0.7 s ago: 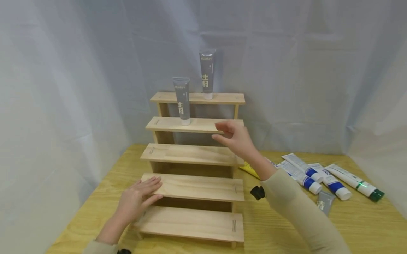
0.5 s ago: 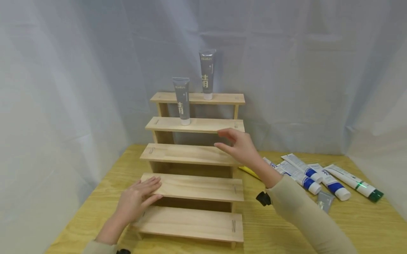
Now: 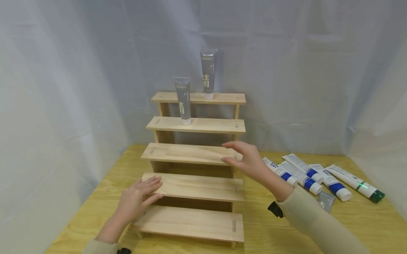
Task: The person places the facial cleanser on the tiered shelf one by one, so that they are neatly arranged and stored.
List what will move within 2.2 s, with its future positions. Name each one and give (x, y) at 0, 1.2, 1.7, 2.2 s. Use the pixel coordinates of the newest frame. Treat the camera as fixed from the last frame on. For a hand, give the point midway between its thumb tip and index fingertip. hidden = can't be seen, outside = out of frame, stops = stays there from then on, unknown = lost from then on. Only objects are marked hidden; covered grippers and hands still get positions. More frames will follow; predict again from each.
right hand: (214, 152) (262, 178) (287, 188) (309, 199)

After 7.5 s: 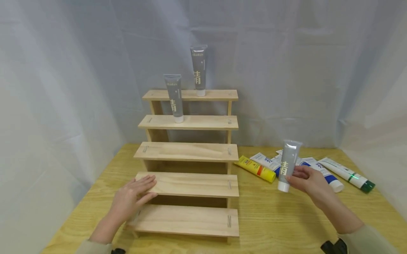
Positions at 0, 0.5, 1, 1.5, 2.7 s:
gray facial cleanser tube: (288, 165) (275, 152) (260, 135) (245, 119) hidden
right hand: (277, 169) (264, 157) (250, 143) (235, 129) unknown

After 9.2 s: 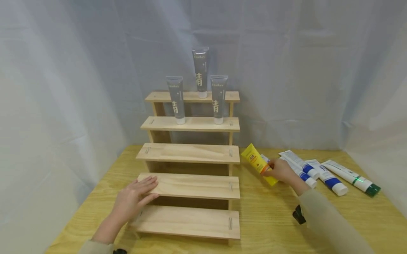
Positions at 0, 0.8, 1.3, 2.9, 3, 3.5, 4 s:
yellow facial cleanser tube: (259, 164) (269, 153) (265, 147) (223, 131) (219, 130) (196, 130) (182, 131)
right hand: (254, 170) (260, 160) (258, 154) (218, 141) (213, 140) (188, 139) (176, 139)

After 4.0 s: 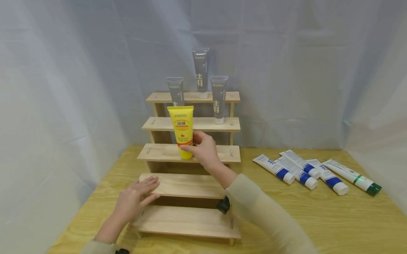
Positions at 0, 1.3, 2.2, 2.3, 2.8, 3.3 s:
yellow facial cleanser tube: (183, 131) (174, 131) stops
right hand: (176, 140) (169, 139) (184, 139) (190, 141) (219, 146) (244, 152)

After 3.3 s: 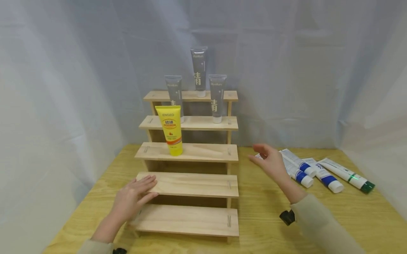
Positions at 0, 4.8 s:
white and blue cleanser tube: (261, 159) (274, 166)
right hand: (241, 151) (265, 172)

